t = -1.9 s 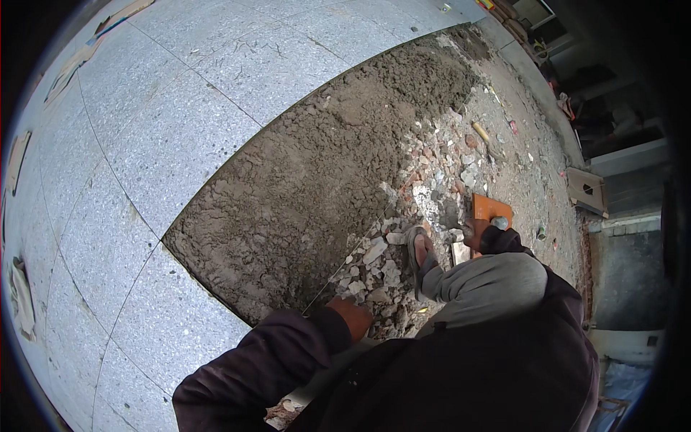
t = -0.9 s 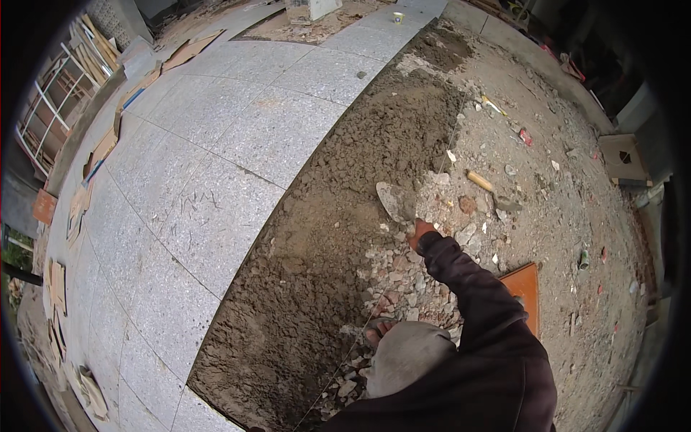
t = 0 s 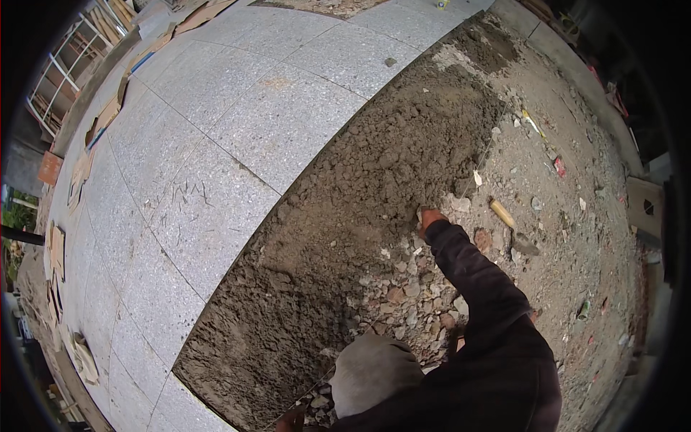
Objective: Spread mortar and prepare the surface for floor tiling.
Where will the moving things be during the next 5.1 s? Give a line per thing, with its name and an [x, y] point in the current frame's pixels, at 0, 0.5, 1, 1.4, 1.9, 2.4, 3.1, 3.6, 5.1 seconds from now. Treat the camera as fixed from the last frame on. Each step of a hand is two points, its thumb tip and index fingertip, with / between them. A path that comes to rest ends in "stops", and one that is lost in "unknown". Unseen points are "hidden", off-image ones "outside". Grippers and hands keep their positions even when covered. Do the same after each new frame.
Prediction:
mason's trowel with wooden handle: [419, 211] [328, 272] [451, 131] [409, 201] [299, 293] [424, 112] [316, 262] [272, 337] [256, 352]
left hand: [304, 417]/[303, 410] outside/[232, 431] outside outside [242, 430]/[239, 421] outside [226, 421]/[225, 412] [214, 418]/[211, 409] [219, 429]/[214, 421]
right hand: [423, 230]/[426, 214] [354, 304]/[353, 290] [454, 140]/[459, 131] [418, 218]/[417, 197] [329, 314]/[324, 302] [437, 134]/[439, 126] [343, 289]/[336, 275] [291, 364]/[286, 348] [263, 368]/[268, 361]

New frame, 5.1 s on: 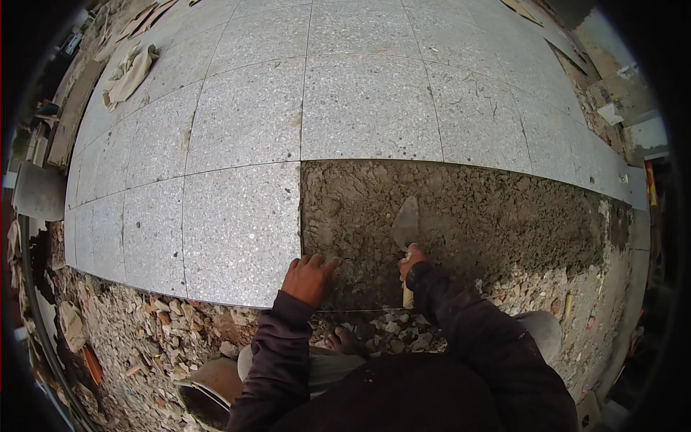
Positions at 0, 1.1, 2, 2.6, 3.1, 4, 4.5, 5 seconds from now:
mason's trowel with wooden handle: [407, 233] [379, 259] [360, 221] [398, 186] [373, 247] [515, 249] [420, 273] [365, 275]
left hand: [329, 273]/[334, 259] [321, 276]/[323, 268] [288, 268]/[286, 244] [300, 246]/[302, 227] [329, 239]/[336, 223] [338, 281]/[343, 263] [362, 290]/[361, 290] [269, 283]/[259, 275]
right hand: [402, 251]/[402, 249] [394, 274]/[390, 266] [381, 240]/[383, 228] [422, 197]/[423, 192] [391, 269]/[399, 269] [510, 265]/[512, 259] [417, 294]/[423, 278] [386, 300]/[387, 295]

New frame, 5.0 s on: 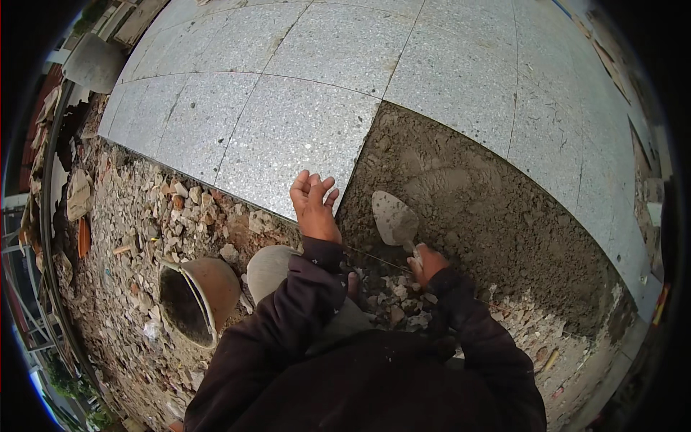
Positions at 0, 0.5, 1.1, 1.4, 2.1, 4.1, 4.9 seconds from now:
mason's trowel with wooden handle: [401, 228] [417, 153] [405, 131] [436, 152] [400, 220] [437, 267] [396, 237]
left hand: [318, 183]/[309, 177] [283, 150]/[270, 138] [291, 149]/[271, 132] [315, 146]/[295, 125] [343, 153]/[321, 121] [401, 241]/[395, 248] [311, 178]/[290, 153]
right hand: [410, 260]/[412, 256] [442, 166]/[445, 163] [422, 157]/[431, 158] [446, 174]/[453, 177] [405, 257]/[408, 255] [447, 290]/[453, 286] [394, 263]/[402, 259]

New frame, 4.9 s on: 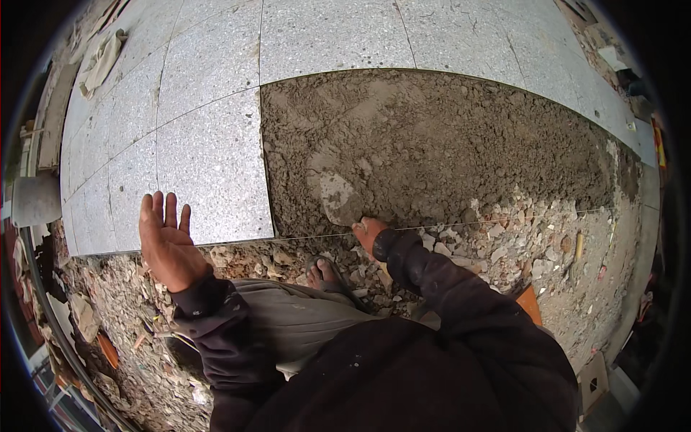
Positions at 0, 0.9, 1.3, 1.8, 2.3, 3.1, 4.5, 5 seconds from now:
mason's trowel with wooden handle: [342, 204] [436, 124] [371, 193] [478, 169] [433, 152] [398, 188] [431, 232] [445, 279]
left hand: [194, 205]/[173, 193] [247, 140]/[216, 115] [259, 141]/[231, 108] [297, 147]/[277, 108] [297, 149]/[279, 107] [265, 149]/[254, 112] [313, 150]/[307, 111] [319, 137]/[324, 109]
right hand: [352, 231]/[362, 222] [433, 155]/[441, 144] [388, 227]/[388, 210] [462, 190]/[473, 189] [421, 187]/[426, 183] [419, 213]/[419, 204] [437, 227]/[438, 223] [469, 309]/[474, 306]

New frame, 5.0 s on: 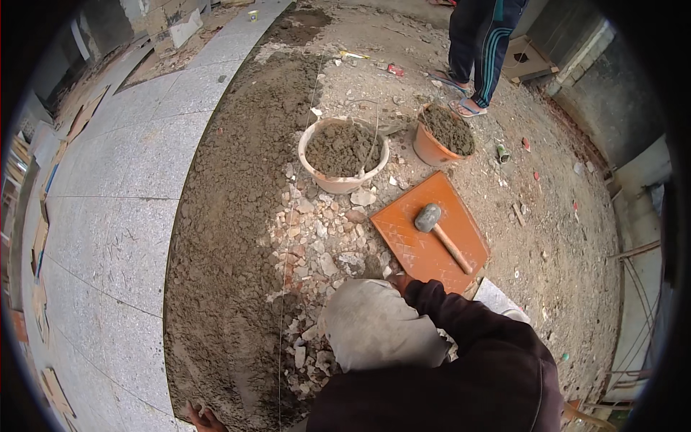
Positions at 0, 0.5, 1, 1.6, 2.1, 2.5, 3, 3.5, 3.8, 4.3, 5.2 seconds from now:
mason's trowel with wooden handle: [320, 358] [367, 337] [406, 317] [406, 317] hidden hidden hidden hidden hidden [336, 261] [168, 394]
empty white bucket: [516, 318] [516, 318] [516, 318] [508, 321] [516, 311] [426, 215] [350, 232] [308, 240] [178, 313] [162, 427] [185, 417]
left hand: [204, 412]/[187, 404] [235, 378]/[232, 378] [232, 355]/[231, 353] [236, 363]/[233, 359] [265, 362]/[258, 355] [279, 335]/[270, 327] [301, 293]/[298, 289] [274, 311]/[269, 294] [190, 372]/[190, 362] outside [223, 405]/[209, 400]
right hand: [387, 294]/[388, 284] [385, 313]/[384, 310] [432, 336]/[431, 338] [473, 340]/[458, 336] [507, 330]/[504, 323] [458, 257]/[451, 247] [364, 299]/[353, 286] [378, 310]/[377, 305] [376, 310]/[380, 307] [364, 276]/[367, 260] [198, 330]/[196, 324]

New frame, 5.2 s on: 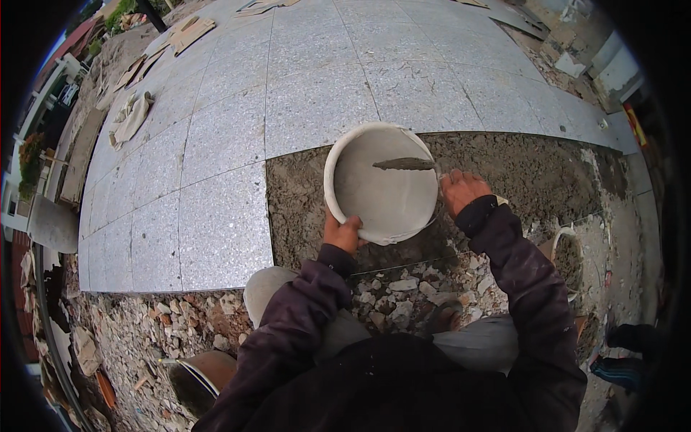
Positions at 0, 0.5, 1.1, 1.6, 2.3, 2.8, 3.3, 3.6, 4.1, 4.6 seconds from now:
mason's trowel with wooden handle: [416, 164] [505, 308] [527, 333] [585, 323] [607, 279] [607, 274] [606, 267] [621, 253] [493, 144] [546, 120]
empty white bucket: [381, 184] [430, 185] [510, 229] [501, 294] [187, 204] [229, 405] [264, 389] [285, 365] hidden hidden
faded orange mortar bucket with whitish rim: [565, 259] [565, 259] [565, 259] [565, 259] [565, 259] [560, 265] [556, 272] [533, 269] [407, 208] [385, 205]
left hand: [355, 221]/[346, 203] [378, 217]/[371, 200] [485, 248]/[476, 212] [468, 292]/[468, 283] [181, 279]/[182, 274] outside/[246, 431] [180, 425]/[178, 420] [324, 248]/[319, 235] [339, 211]/[362, 201] [386, 250]/[391, 242]
right hand: [450, 187]/[453, 184] [493, 322]/[500, 322] [521, 332]/[528, 326] [567, 332]/[568, 336] [564, 226]/[556, 232] [484, 159]/[479, 165] [607, 258]/[602, 262] [622, 261]/[616, 261] [487, 154]/[490, 154] [515, 101]/[504, 107]

